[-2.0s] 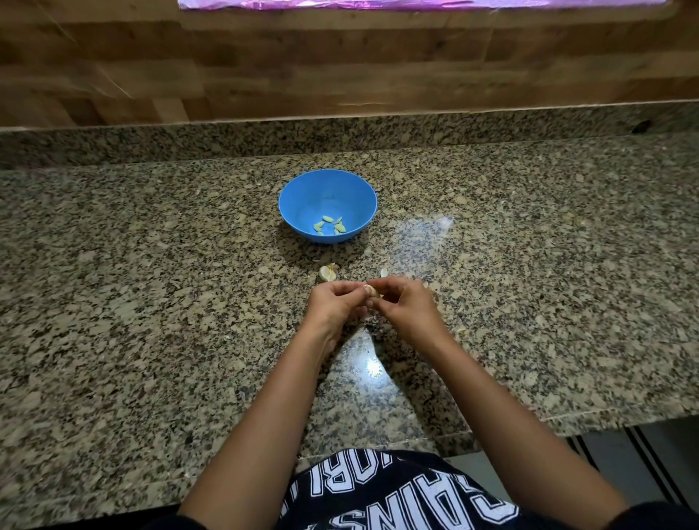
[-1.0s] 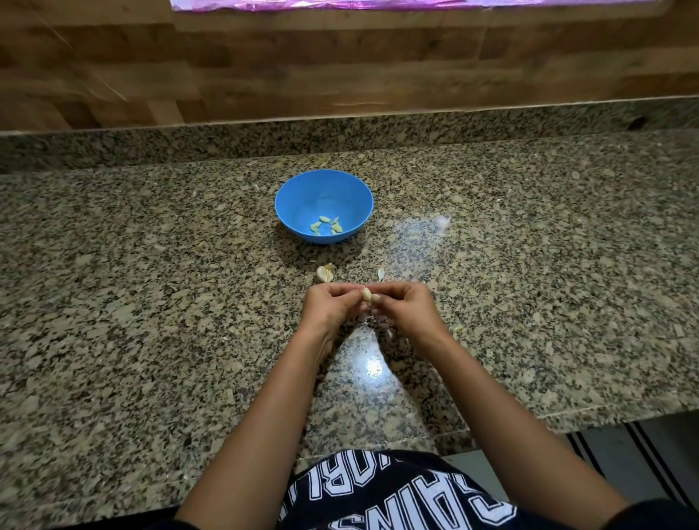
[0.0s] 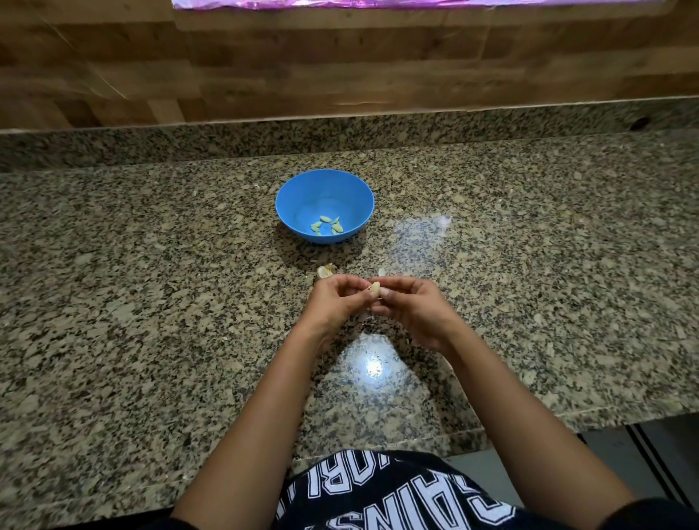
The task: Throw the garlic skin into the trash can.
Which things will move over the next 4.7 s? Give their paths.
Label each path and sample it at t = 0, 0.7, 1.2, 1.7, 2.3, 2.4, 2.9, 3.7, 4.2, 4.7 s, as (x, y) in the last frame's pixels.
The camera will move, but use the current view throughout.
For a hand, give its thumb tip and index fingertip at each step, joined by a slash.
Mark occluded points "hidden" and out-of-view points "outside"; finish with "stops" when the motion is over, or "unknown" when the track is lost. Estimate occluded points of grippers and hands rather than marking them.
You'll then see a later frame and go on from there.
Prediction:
peeled garlic clove: (375, 288) (383, 285) (392, 273) (395, 256) stops
partial garlic bulb with stem: (327, 271) (327, 271) (327, 271) (327, 271) (327, 271) (327, 271) (325, 254) stops
white flake of garlic skin: (381, 272) (381, 272) (381, 272) (381, 272) (388, 281) (390, 282) (396, 290) (396, 301) (411, 307) (400, 304)
thin strip of garlic skin: hidden (363, 293) (366, 295) (369, 298) (359, 326) (357, 331) (379, 287) (379, 283) (371, 304) (364, 326)
left hand: (376, 293)/(372, 289) (369, 300)/(366, 288) (371, 288)/(374, 286) (362, 271)/(364, 260) (358, 303)/(347, 280) (378, 328)/(343, 286) (381, 289)/(351, 257) (391, 337)/(350, 288) (384, 314)/(384, 288) (358, 332)/(363, 314)
right hand: (379, 294)/(371, 285) (385, 288)/(375, 279) (395, 275)/(395, 274) (402, 253)/(401, 252) (366, 314)/(362, 307) (369, 316)/(365, 310) (398, 292)/(394, 287) (396, 304)/(389, 298) (411, 307)/(405, 301) (399, 303)/(394, 300)

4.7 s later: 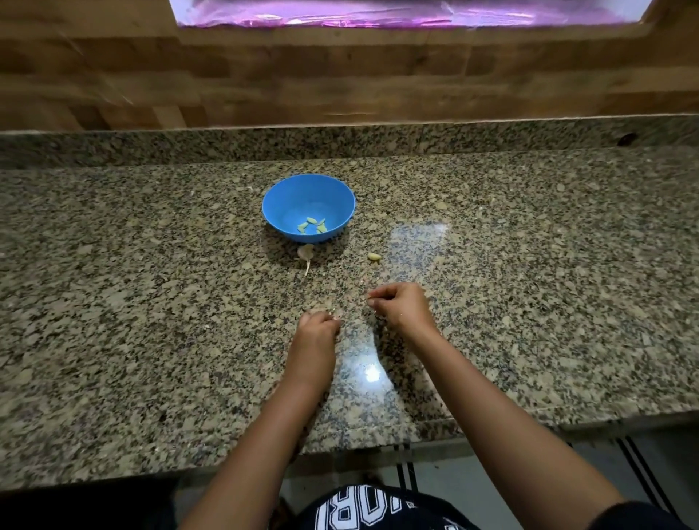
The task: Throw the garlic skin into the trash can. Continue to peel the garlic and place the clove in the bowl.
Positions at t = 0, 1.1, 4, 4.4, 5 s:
white flake of garlic skin: (370, 301) outside hidden hidden hidden
thin strip of garlic skin: (336, 320) outside hidden hidden hidden
left hand: (331, 325)/(338, 310) outside unknown
right hand: (372, 300)/(367, 297) outside outside (44, 289)/(32, 281) (403, 242)/(394, 229)

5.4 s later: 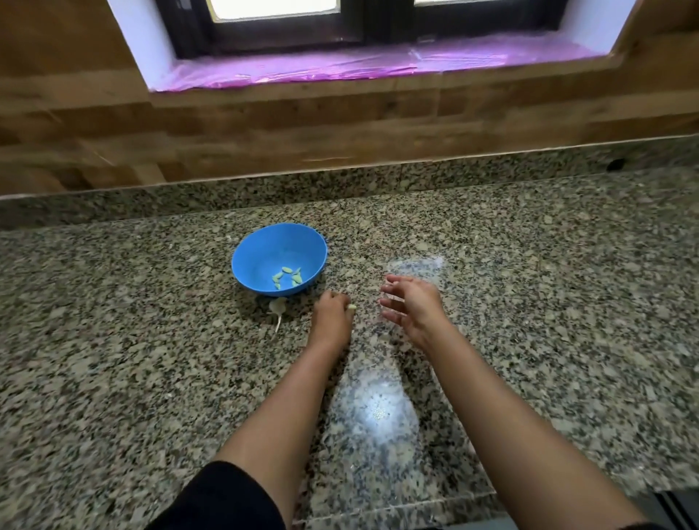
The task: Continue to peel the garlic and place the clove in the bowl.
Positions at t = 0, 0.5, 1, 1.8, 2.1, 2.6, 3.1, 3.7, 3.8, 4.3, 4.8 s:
peeled garlic clove: (351, 307) (302, 251) (278, 279) hidden hidden hidden hidden hidden hidden hidden hidden
partial garlic bulb with stem: (277, 307) (277, 307) (277, 307) (306, 318) (308, 316) (302, 314) (302, 312) (302, 319) stops
left hand: (351, 307)/(347, 298) (306, 246)/(300, 251) (265, 294)/(261, 296) (302, 321)/(305, 313) (301, 315)/(304, 305) (301, 312)/(303, 300) (304, 310)/(308, 300) (306, 318)/(308, 308) stops
right hand: (396, 288)/(384, 281) (360, 271)/(348, 263) (327, 286)/(315, 279) (301, 317)/(301, 315) (311, 317)/(304, 308) (302, 313)/(301, 310) (299, 310)/(301, 302) (301, 322)/(301, 311) (304, 323)/(301, 310) (301, 322)/(305, 317) (302, 319)/(306, 317)

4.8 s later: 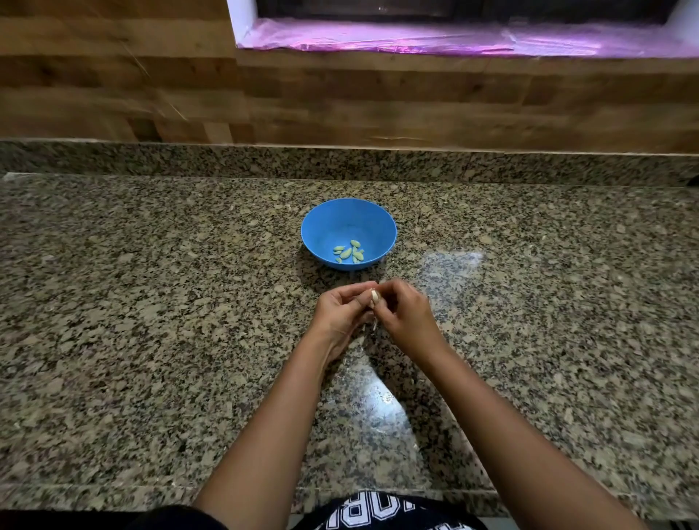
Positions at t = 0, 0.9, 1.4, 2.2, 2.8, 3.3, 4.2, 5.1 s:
partial garlic bulb with stem: (374, 297) (360, 295) (344, 294) (339, 289) stops
small unpeeled garlic clove: hidden (380, 291) (385, 298) (387, 307) (388, 313) (383, 308) (370, 307) (398, 331)
left hand: (373, 295)/(378, 286) (364, 293)/(364, 285) (351, 295)/(346, 282) (373, 332)/(366, 308) (383, 312)/(387, 309) (385, 305)/(381, 304) (354, 312)/(349, 305) (394, 337)/(389, 332)
right hand: (372, 296)/(374, 294) (380, 289)/(379, 289) (384, 298)/(378, 294) (399, 323)/(395, 325) (386, 315)/(384, 310) (383, 310)/(380, 309) (369, 307)/(367, 308) (396, 332)/(392, 331)

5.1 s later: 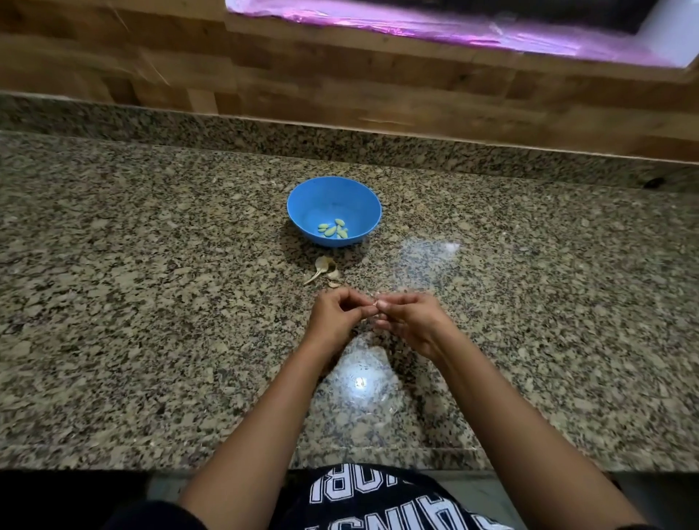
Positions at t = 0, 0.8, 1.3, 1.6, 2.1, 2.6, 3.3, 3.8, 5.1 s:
left hand: (375, 310)/(371, 305) (364, 314)/(365, 293) (381, 295)/(384, 290) (376, 295)/(372, 293) (367, 307)/(375, 306) (357, 313)/(371, 314) (377, 303)/(375, 303) (376, 300)/(375, 303) (375, 298)/(376, 297)
right hand: (378, 305)/(373, 305) (392, 309)/(387, 311) (385, 302)/(375, 297) (380, 308)/(375, 300) (379, 308)/(371, 305) (388, 300)/(383, 298) (381, 303)/(378, 301) (383, 306)/(376, 299) (385, 300)/(380, 296)

